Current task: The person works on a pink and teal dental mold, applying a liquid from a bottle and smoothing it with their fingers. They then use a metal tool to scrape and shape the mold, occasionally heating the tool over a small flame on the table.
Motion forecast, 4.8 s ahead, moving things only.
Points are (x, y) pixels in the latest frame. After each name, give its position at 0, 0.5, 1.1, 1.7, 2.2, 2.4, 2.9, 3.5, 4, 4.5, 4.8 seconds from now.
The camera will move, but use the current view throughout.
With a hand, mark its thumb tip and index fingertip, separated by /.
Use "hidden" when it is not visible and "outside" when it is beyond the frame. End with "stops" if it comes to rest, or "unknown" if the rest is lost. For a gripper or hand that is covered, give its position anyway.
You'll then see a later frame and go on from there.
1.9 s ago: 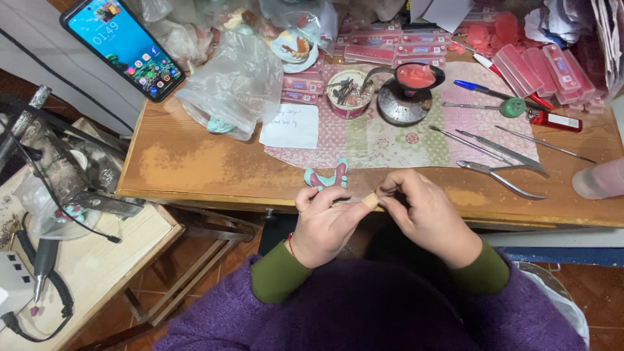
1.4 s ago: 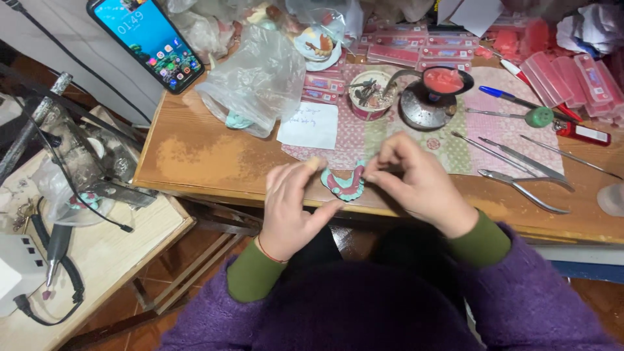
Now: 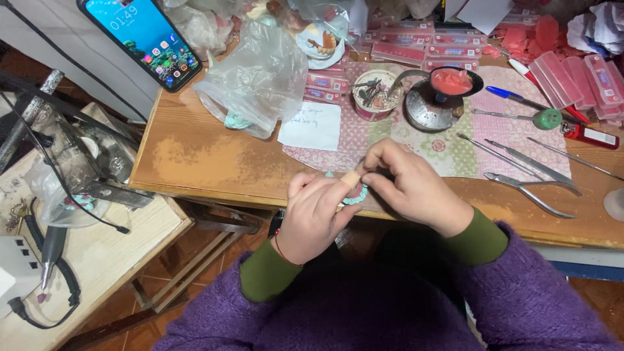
left hand: (359, 204)/(350, 180) (359, 206)/(353, 173) (357, 206)/(357, 178) (355, 207)/(358, 177) (350, 210)/(346, 165) (350, 211)/(352, 161) (345, 204)/(357, 157) (346, 209)/(359, 160) (344, 204)/(355, 160) (339, 219)/(340, 158) (350, 221)/(340, 158)
right hand: (365, 182)/(371, 166) (369, 195)/(372, 179) (369, 207)/(368, 198) (365, 208)/(367, 199) (367, 209)/(364, 199) (366, 210)/(359, 198) (364, 210)/(357, 195) (364, 211)/(353, 197) (365, 208)/(357, 195) (432, 196)/(432, 192) (520, 204)/(533, 211)

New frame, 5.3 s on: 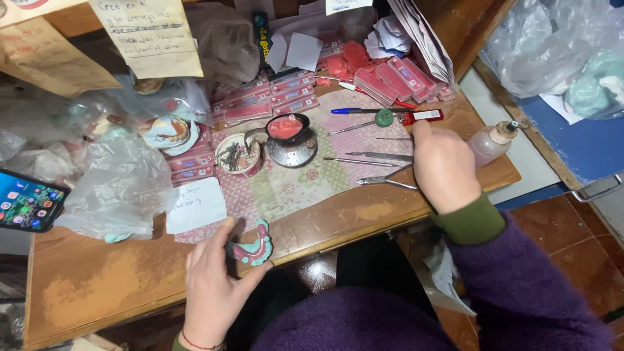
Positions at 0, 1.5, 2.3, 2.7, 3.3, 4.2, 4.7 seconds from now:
pink and teal dental mold: (251, 247) (268, 222) stops
thin metal wax tool: (409, 138) (355, 155) stops
left hand: (268, 266)/(230, 220) (276, 247)/(246, 199) (276, 245)/(244, 203) (219, 226)/(214, 215) (222, 231)/(219, 234) (222, 233)/(216, 224) (217, 236)/(214, 235)
right hand: (423, 142)/(419, 139) (330, 153)/(315, 146) (338, 150)/(328, 146) (333, 150)/(323, 147) (334, 151)/(324, 148) (333, 152)/(323, 149) (331, 153)/(323, 154)

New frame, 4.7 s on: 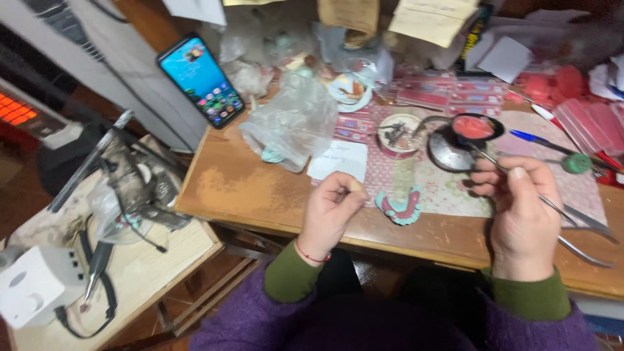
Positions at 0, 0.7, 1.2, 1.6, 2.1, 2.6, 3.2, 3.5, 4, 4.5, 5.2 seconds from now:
thin metal wax tool: (527, 184) (525, 184) (526, 186) (524, 185) (530, 189) (524, 185) (476, 243) (475, 243) (514, 228) (521, 193) (515, 191)
left hand: (361, 195)/(358, 192) (304, 172)/(348, 161) (339, 184)/(354, 178) (305, 186)/(350, 177) (406, 237)/(380, 155) (407, 236)/(398, 162) (406, 233)/(395, 162) (404, 232)/(393, 162) (407, 232)/(393, 163) (399, 233)/(397, 168) (394, 242)/(410, 163)
right hand: (517, 170)/(505, 167) (519, 172)/(508, 169) (520, 173)/(507, 167) (520, 172)/(509, 164) (523, 172)/(508, 164) (521, 171)/(502, 155) (459, 232)/(447, 222) (455, 231)/(445, 223) (498, 213)/(480, 204) (514, 179)/(497, 161) (511, 181)/(494, 160)

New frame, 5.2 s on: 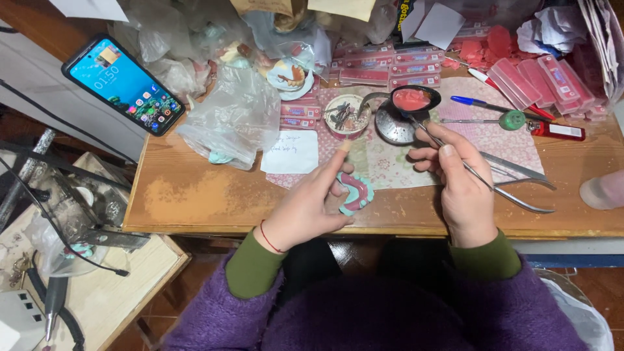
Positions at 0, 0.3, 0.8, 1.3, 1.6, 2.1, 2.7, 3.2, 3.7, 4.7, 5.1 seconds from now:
pink and teal dental mold: (354, 193) (350, 186) (350, 186) (349, 186) (347, 183) (352, 185) (350, 185) (350, 186) (349, 186) (288, 165) (288, 166)
thin metal wax tool: (452, 154) (436, 203) (401, 237) (400, 239) (436, 234) (530, 204) (521, 168) (497, 140) hidden hidden hidden
metal pliers: (517, 196) (517, 196) (517, 196) (517, 196) (517, 196) (515, 186) (503, 143) (484, 111) (497, 122) stops
needle tool with round green handle: (511, 120) (511, 120) (511, 120) (511, 120) (511, 120) (511, 120) (511, 120) (510, 115) (509, 109) (516, 104) (516, 104)
left hand: (347, 225)/(348, 142) (345, 214)/(330, 138) (349, 213)/(329, 140) (345, 213)/(329, 141) (349, 210)/(332, 143) (361, 212)/(339, 139) (356, 211)/(332, 141) (355, 213)/(332, 139) (354, 213)/(330, 142) (296, 192)/(246, 137) (298, 194)/(251, 138)
right hand: (447, 145)/(430, 126) (418, 195)/(406, 186) (385, 226)/(376, 220) (383, 226)/(374, 221) (426, 239)/(415, 234) (522, 215)/(524, 204) (516, 165)/(521, 148) (505, 123)/(497, 116) (531, 123)/(520, 120) (306, 252)/(313, 185) (349, 217)/(387, 162)

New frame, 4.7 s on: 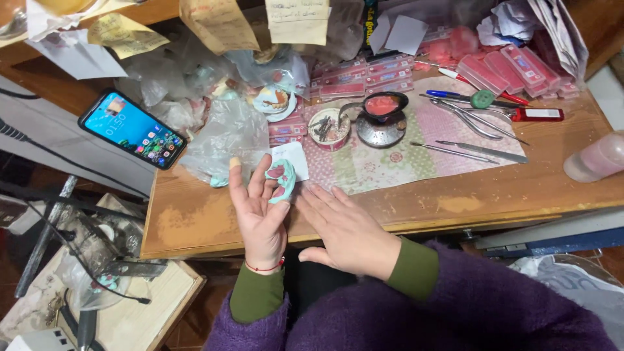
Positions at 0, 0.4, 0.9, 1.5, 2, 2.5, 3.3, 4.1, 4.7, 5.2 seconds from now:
pink and teal dental mold: (280, 180) (280, 181) (289, 183) (299, 217) (207, 175) (214, 166) (217, 170) (217, 170) (213, 170) (210, 170)
round metal alcohol burner: (380, 128) (380, 128) (380, 128) (380, 128) (380, 128) (380, 128) (380, 128) (391, 125) (394, 120) (390, 124)
white handwritten paper note: (292, 159) (292, 159) (292, 159) (292, 159) (292, 159) (288, 161) (286, 165) (274, 163) stops
left hand: (285, 203)/(236, 159) (288, 205)/(241, 160) (296, 206)/(247, 160) (291, 251)/(250, 198) (212, 194)/(142, 158) (222, 172)/(163, 141) (217, 238)/(168, 210) (263, 252)/(243, 222) (352, 166)/(332, 107) (211, 177)/(189, 171)
right hand: (303, 258)/(302, 196) (340, 221)/(368, 166) (539, 227)/(601, 227) (458, 246)/(466, 235) (247, 233)/(241, 216) (254, 223)/(251, 188) (268, 202)/(271, 182) (384, 151)/(415, 112) (385, 149)/(417, 105) (433, 157)/(440, 152)

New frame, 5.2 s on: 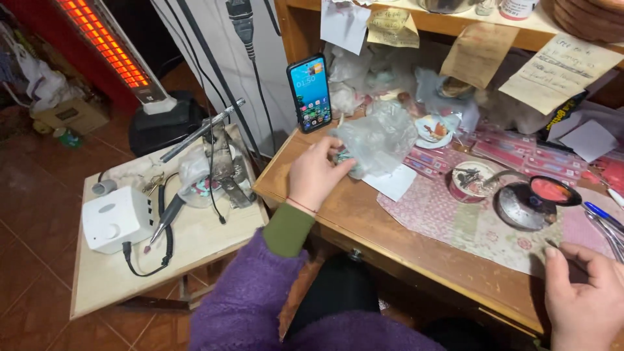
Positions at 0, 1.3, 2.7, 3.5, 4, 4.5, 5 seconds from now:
pink and teal dental mold: (341, 154) (336, 207) (455, 238) (444, 226) (445, 197) (463, 187) (464, 200)
round metal alcohol burner: (524, 207) (524, 207) (524, 210) (521, 228) (514, 227) stops
dark-tipped metal carving tool: hidden (599, 280) (575, 219) (568, 228) (570, 242) (572, 256) (565, 256)
left hand: (352, 162)/(337, 147) (335, 227)/(334, 196) (472, 264)/(460, 204) (463, 252)/(447, 197) (460, 221)/(445, 161) (477, 213)/(471, 158) (476, 223)/(474, 169)
right hand: (557, 264)/(566, 264) outside (516, 228)/(572, 216) (507, 247)/(570, 226) (611, 264)/(601, 247) (593, 247)/(569, 236) (601, 252)/(570, 237)

